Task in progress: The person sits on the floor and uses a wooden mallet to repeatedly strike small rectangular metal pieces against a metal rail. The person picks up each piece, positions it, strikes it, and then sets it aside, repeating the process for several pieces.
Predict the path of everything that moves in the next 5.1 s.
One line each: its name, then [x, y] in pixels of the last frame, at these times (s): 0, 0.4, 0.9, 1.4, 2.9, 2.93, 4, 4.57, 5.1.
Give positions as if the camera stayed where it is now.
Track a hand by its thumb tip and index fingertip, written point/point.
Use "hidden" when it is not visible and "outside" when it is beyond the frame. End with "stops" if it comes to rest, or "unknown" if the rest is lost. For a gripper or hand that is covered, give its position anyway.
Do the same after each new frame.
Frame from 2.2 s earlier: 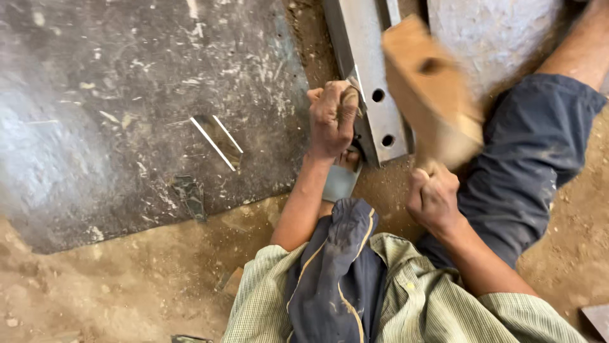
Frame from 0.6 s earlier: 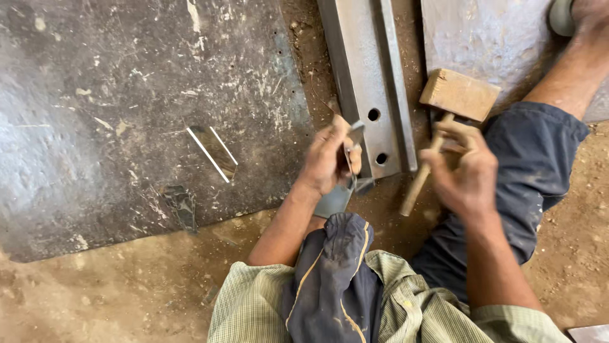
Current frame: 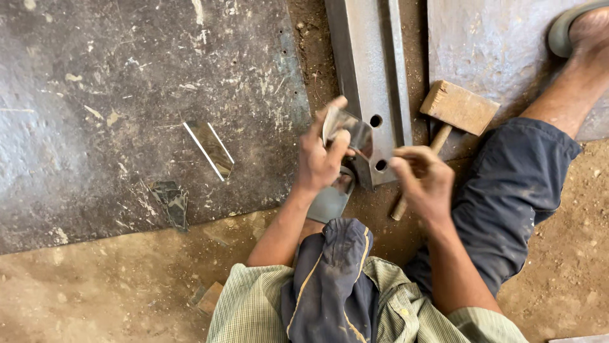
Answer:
wooden mallet: [456, 114] [457, 114] [417, 120] [444, 158] [458, 138] [415, 124] [412, 94] [433, 126] [516, 126]
shiny bent metal piece: [346, 131] [353, 98] [355, 99] [359, 99] [357, 99] [357, 98] [351, 100] stops
left hand: [344, 133]/[342, 101] [350, 89]/[348, 75] [349, 81]/[352, 72] [351, 82]/[359, 73] [352, 83]/[355, 73] [351, 83]/[353, 72] [344, 81]/[343, 74] [343, 84]/[345, 74] [348, 88]/[349, 76]
right hand: [394, 160]/[399, 154] [424, 171]/[436, 171] [416, 193]/[414, 210] [418, 214]/[415, 223] [412, 201]/[410, 211] [411, 198]/[410, 211] [417, 178]/[414, 202] [421, 199]/[413, 211] [440, 188]/[423, 200]

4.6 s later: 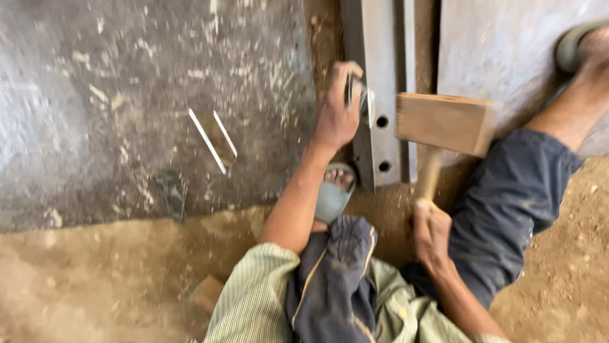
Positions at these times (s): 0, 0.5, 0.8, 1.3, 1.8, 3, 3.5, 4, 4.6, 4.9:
wooden mallet: [441, 131] [523, 137] [503, 121] [504, 100] [480, 119] [462, 116] [462, 116] [462, 116] [470, 111] [424, 126]
shiny bent metal piece: [361, 98] [362, 99] [362, 100] [365, 99] [365, 98] [334, 119] [278, 111] [287, 107] [348, 111] [356, 116]
left hand: [354, 83]/[358, 73] [359, 87]/[361, 75] [359, 83]/[366, 74] [362, 87]/[364, 69] [357, 88]/[364, 72] [310, 117]/[319, 119] [265, 128]/[251, 117] [281, 107]/[276, 97] [350, 124]/[349, 94] [360, 126]/[363, 96]
right hand: [424, 203]/[415, 215] [443, 194]/[426, 205] [438, 187]/[423, 202] [459, 169]/[429, 187] [443, 187]/[417, 201] [434, 169]/[453, 153] [438, 175]/[446, 170] [423, 177]/[443, 177] [436, 183]/[431, 199] [414, 193]/[404, 212]

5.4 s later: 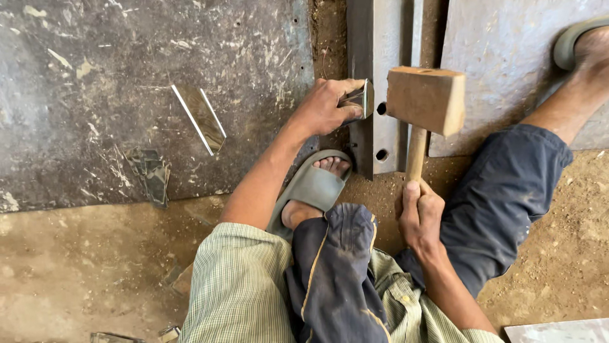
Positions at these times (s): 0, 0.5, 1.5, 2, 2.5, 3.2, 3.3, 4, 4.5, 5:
wooden mallet: [423, 108] [405, 112] [433, 114] [417, 110] [417, 116] [438, 127] [433, 131] [443, 119] stops
shiny bent metal piece: [357, 99] [357, 98] [342, 97] [341, 96] [341, 99] [189, 106] [153, 116] [140, 122] stops
shiny flanged metal strip: [199, 118] [199, 118] [199, 118] [199, 118] [199, 118] [199, 118] [199, 118] [202, 101] [377, 135] [363, 102]
left hand: [359, 113]/[364, 83] [361, 112]/[369, 80] [343, 97]/[349, 100] [343, 96]/[345, 96] [343, 94]/[344, 98] [187, 110]/[192, 107] [153, 115]/[158, 113] [223, 95]/[214, 97] [335, 117]/[326, 90] [351, 105]/[364, 87]
right hand: [412, 181]/[401, 202] [403, 185]/[401, 200] [394, 183]/[399, 194] [406, 182]/[399, 201] [413, 185]/[401, 201] [435, 164]/[427, 178] [429, 161]/[421, 178] [421, 162]/[442, 155] [399, 140]/[396, 138] [424, 154]/[437, 152]

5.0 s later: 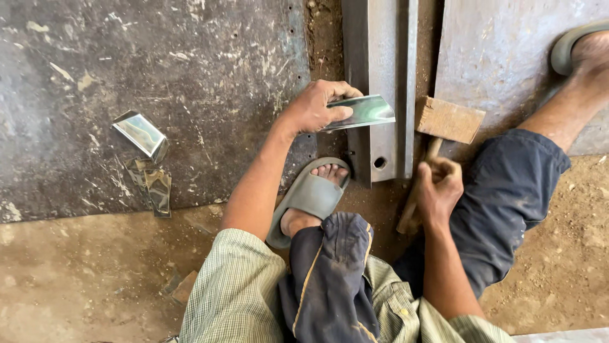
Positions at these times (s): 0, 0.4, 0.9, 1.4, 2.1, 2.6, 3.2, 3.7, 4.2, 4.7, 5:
wooden mallet: [447, 126] [445, 128] [472, 129] [523, 188] [521, 209] [478, 131] [394, 130] [404, 119] [415, 121] [421, 128] [448, 149]
left hand: [349, 114]/[361, 96] [348, 113]/[359, 97] [346, 109]/[362, 93] [346, 105]/[362, 92] [349, 105]/[364, 90] [349, 100]/[360, 75] [353, 96]/[347, 92] [347, 72]/[340, 97] [351, 69]/[345, 88] stops
right hand: [423, 162]/[437, 160] [412, 177]/[429, 175] [441, 193]/[430, 205] [424, 225]/[426, 241] [434, 229]/[423, 231] [430, 204]/[419, 211] [399, 195]/[406, 213] [403, 195]/[402, 211] [405, 192]/[397, 215] [413, 195]/[410, 197] [412, 207]/[408, 206]

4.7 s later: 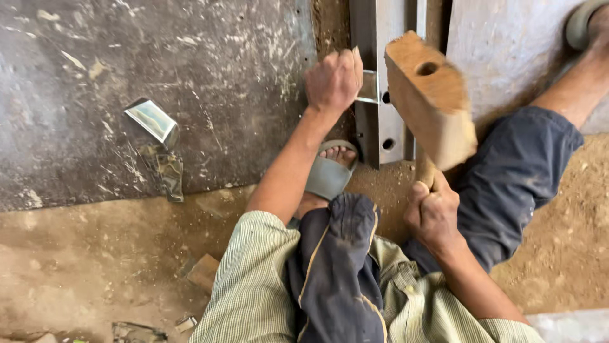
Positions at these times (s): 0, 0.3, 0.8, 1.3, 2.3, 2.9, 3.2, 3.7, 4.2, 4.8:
wooden mallet: [429, 108] [456, 128] [406, 139] [465, 102] [471, 102] [471, 102] [471, 102] [471, 102] [473, 98] [434, 103]
shiny flanged metal strip: [367, 87] [367, 86] [367, 82] [364, 88] [387, 153] [400, 153] [402, 152] [388, 116] [371, 79] [371, 79]
left hand: [358, 48]/[349, 71] [358, 48]/[349, 69] [356, 52]/[348, 75] [356, 52]/[347, 74] [416, 105]/[411, 99] [369, 160]/[372, 155] [378, 163]/[369, 157] [372, 125]/[374, 116] [359, 83]/[365, 65] [358, 85]/[365, 69]
right hand: [420, 176]/[418, 178] [419, 188]/[416, 187] [412, 197]/[412, 204] [429, 177]/[415, 192] [400, 156]/[398, 143] [403, 146]/[399, 142] [409, 141]/[409, 139] [416, 140]/[419, 128] [438, 156]/[438, 162] [428, 180]/[416, 190]

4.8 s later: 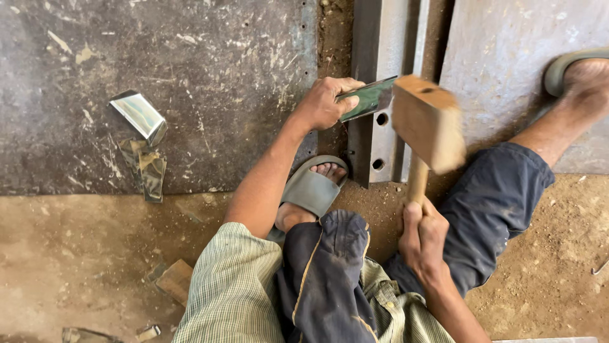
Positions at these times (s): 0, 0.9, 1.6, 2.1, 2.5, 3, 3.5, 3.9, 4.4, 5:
wooden mallet: [426, 130] [508, 123] [463, 101] [395, 120] [522, 112] [437, 103] [429, 99] [443, 107] [431, 77] [384, 124]
left hand: [353, 104]/[361, 89] [359, 102]/[364, 86] [354, 100]/[362, 85] [355, 101]/[363, 85] [359, 101]/[357, 92] [356, 101]/[357, 90] [356, 101]/[359, 90] [359, 96]/[358, 87] stops
right hand: [414, 202]/[402, 211] [428, 205]/[408, 212] [418, 184]/[411, 203] [398, 190]/[402, 207] [434, 182]/[418, 198] [410, 175]/[398, 197] [402, 175]/[392, 196] [415, 174]/[410, 189] [418, 177]/[413, 192] [405, 196]/[404, 195]

